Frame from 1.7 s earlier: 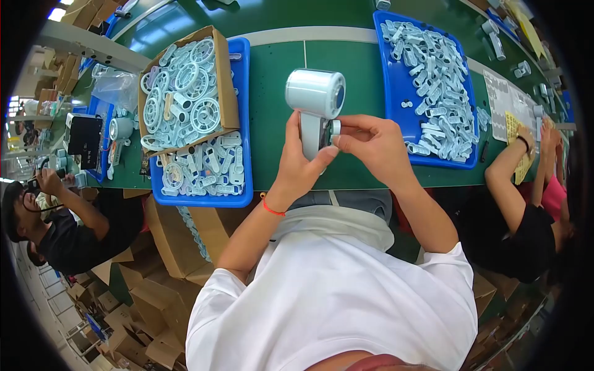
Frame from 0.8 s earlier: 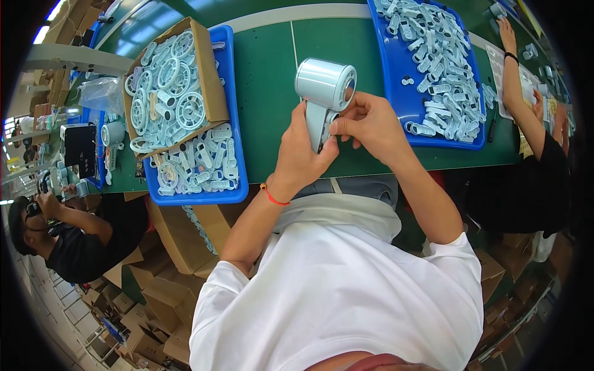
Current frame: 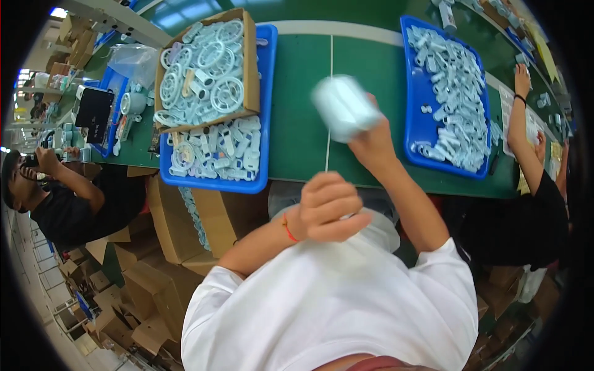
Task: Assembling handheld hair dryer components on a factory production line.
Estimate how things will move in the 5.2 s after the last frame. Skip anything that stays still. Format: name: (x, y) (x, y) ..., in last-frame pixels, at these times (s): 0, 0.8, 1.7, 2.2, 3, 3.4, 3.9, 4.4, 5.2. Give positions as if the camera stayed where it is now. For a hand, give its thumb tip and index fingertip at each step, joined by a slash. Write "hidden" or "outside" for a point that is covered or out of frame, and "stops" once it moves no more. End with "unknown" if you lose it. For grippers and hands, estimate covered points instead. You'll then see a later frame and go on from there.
pale blue handheld dryer body: (347, 111) (334, 139) outside outside stops
pale blue handheld dryer body: hidden hidden outside outside (339, 113) (350, 112) (350, 113) (350, 115) (355, 114)
small pale blue handle cover: hidden hidden hidden (369, 132) (361, 135) (359, 139) stops
left hand: (357, 195)/(361, 194) (334, 155)/(336, 130) (313, 5)/(290, 0) outside (356, 154)/(331, 114) (364, 155)/(338, 109) (359, 158)/(335, 112) stops
right hand: (340, 126)/(342, 97) (352, 155)/(345, 126) (435, 116)/(430, 112) (373, 143)/(368, 130) (364, 141)/(360, 121) (363, 143)/(364, 130) (360, 143)/(364, 134) (356, 143)/(362, 138) (358, 141)/(366, 139)

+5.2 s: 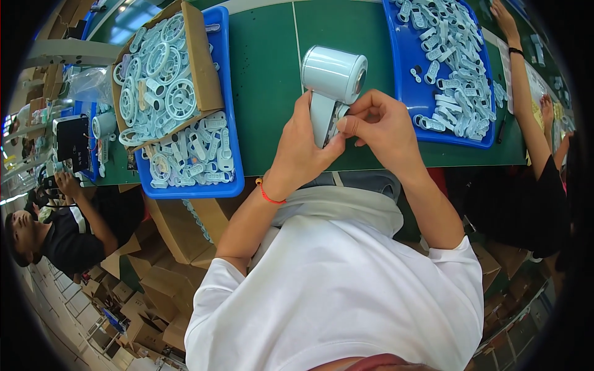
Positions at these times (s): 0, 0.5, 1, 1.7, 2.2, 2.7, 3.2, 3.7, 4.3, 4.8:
pale blue handheld dryer body: (331, 89) (343, 91) (335, 88) (305, 127) (306, 126) (305, 129) (297, 134) (374, 108) (370, 92) (361, 113)
pale blue handheld dryer body: (118, 17) (118, 17) (118, 17) (118, 17) (118, 17) (118, 17) (118, 17) (118, 17) outside (259, 59)
small pale blue handle cover: (339, 119) hidden hidden hidden hidden hidden hidden hidden hidden (365, 134)
left hand: (342, 136)/(313, 90) (350, 149)/(333, 87) (317, 159)/(323, 161) (311, 141)/(305, 113) (307, 139)/(303, 114) (305, 138)/(302, 112) (304, 143)/(294, 105) outside outside (281, 124)/(274, 100)
right hand: (340, 121)/(350, 116) (317, 127)/(323, 84) (317, 100)/(320, 81) (333, 137)/(317, 106) (328, 138)/(314, 106) (330, 135)/(312, 105) (308, 149)/(286, 99) (330, 111)/(333, 101) (346, 142)/(341, 96) (349, 168)/(339, 108)

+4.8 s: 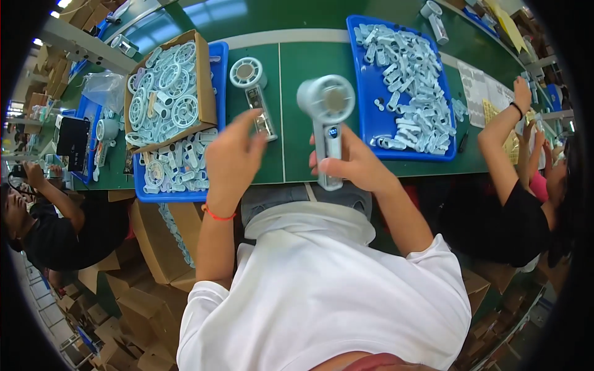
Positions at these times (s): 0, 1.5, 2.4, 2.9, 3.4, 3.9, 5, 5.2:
pale blue handheld dryer body: (327, 122) (308, 156) (310, 100) outside (441, 14) stops
pale blue handheld dryer body: (252, 93) (252, 93) (252, 93) (252, 93) (252, 93) (266, 78) (307, 115) (307, 114)
small pale blue handle cover: (332, 143) hidden (313, 122) outside outside outside hidden hidden
small pale blue handle cover: hidden hidden hidden hidden hidden (323, 146) (319, 138) (317, 136)
left hand: (264, 137)/(260, 116) (310, 174)/(306, 144) (320, 127)/(333, 98) outside (308, 17)/(282, 8) (271, 104)/(253, 101) (330, 161)/(291, 112) (323, 153)/(292, 112)
right hand: (320, 171)/(312, 127) (320, 171)/(314, 139) (368, 144)/(358, 131) (379, 113)/(377, 103) (386, 41)/(384, 38) (332, 151)/(324, 146) (321, 140)/(323, 126) (319, 140)/(322, 130)

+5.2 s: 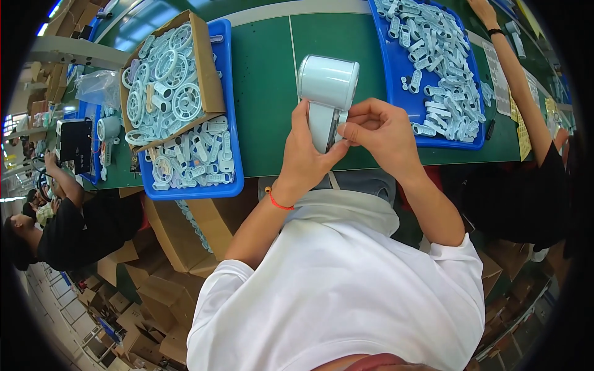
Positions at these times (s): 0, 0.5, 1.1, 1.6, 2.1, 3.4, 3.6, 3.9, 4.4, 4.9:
pale blue handheld dryer body: (326, 96) (325, 100) (382, 108) (306, 125) (305, 121) outside outside outside outside hidden
pale blue handheld dryer body: hidden hidden hidden hidden hidden outside outside (292, 82) (316, 89) (321, 90)
small pale blue handle cover: hidden hidden hidden hidden hidden (382, 88) (352, 103) (337, 111) (337, 116) (338, 119)
left hand: (346, 142)/(310, 96) (333, 145)/(312, 103) (296, 149)/(296, 138) (304, 145)/(300, 110) (311, 133)/(288, 94) outside outside (321, 118)/(301, 87) (346, 136)/(308, 87) (346, 136)/(312, 89)
right hand: (342, 129)/(344, 117) (331, 130)/(331, 112) (324, 109)/(324, 99) (331, 141)/(313, 111) (330, 138)/(318, 106) (379, 96)/(369, 71) (355, 105)/(346, 84) (340, 113)/(332, 88) (342, 120)/(342, 104) (342, 120)/(342, 106)

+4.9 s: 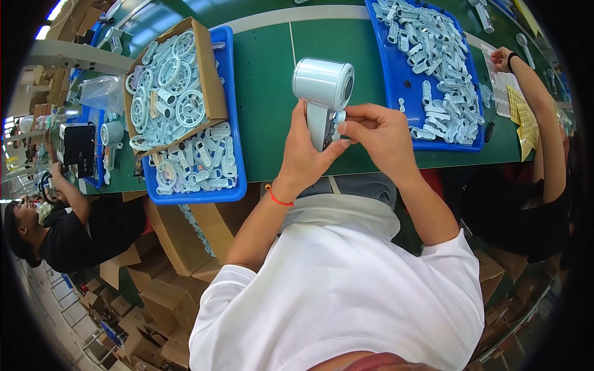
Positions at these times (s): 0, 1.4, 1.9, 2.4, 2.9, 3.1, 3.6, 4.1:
pale blue handheld dryer body: (321, 97) (401, 116) (313, 118) stops
left hand: (346, 141)/(312, 96) (288, 153)/(290, 147) (302, 145)/(302, 112) (306, 140)/(301, 110) (302, 139)/(300, 109) (307, 139)/(299, 109) stops
right hand: (342, 126)/(342, 112) (313, 121)/(313, 110) (328, 141)/(315, 107) (324, 137)/(313, 106) stops

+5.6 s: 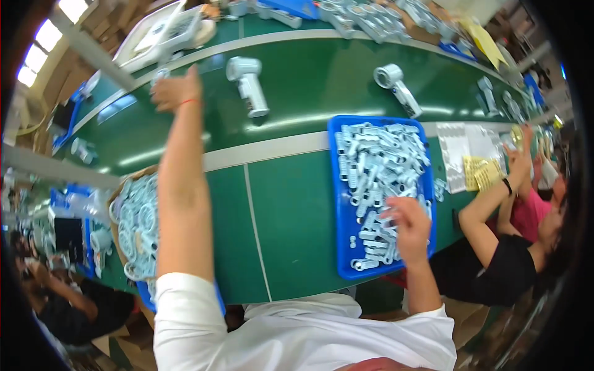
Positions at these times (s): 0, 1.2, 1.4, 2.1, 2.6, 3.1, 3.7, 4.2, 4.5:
pale blue handheld dryer body: (162, 82) (279, 246) (282, 243) (290, 245) (321, 250) (269, 267) (272, 265) (274, 263) (264, 246)
left hand: (202, 69)/(171, 81) (300, 281)/(270, 240) (303, 277)/(270, 241) (295, 275)/(278, 244) (271, 275)/(274, 271) (277, 279)/(268, 260) (277, 276)/(270, 261) (274, 274)/(268, 256) (277, 278)/(258, 241)
right hand: (387, 214)/(384, 201) (297, 269)/(296, 253) (296, 269)/(299, 256) (288, 270)/(287, 244) (278, 253)/(282, 248) (292, 270)/(278, 251) (292, 269)/(279, 256) (289, 269)/(278, 253) (289, 274)/(285, 247)

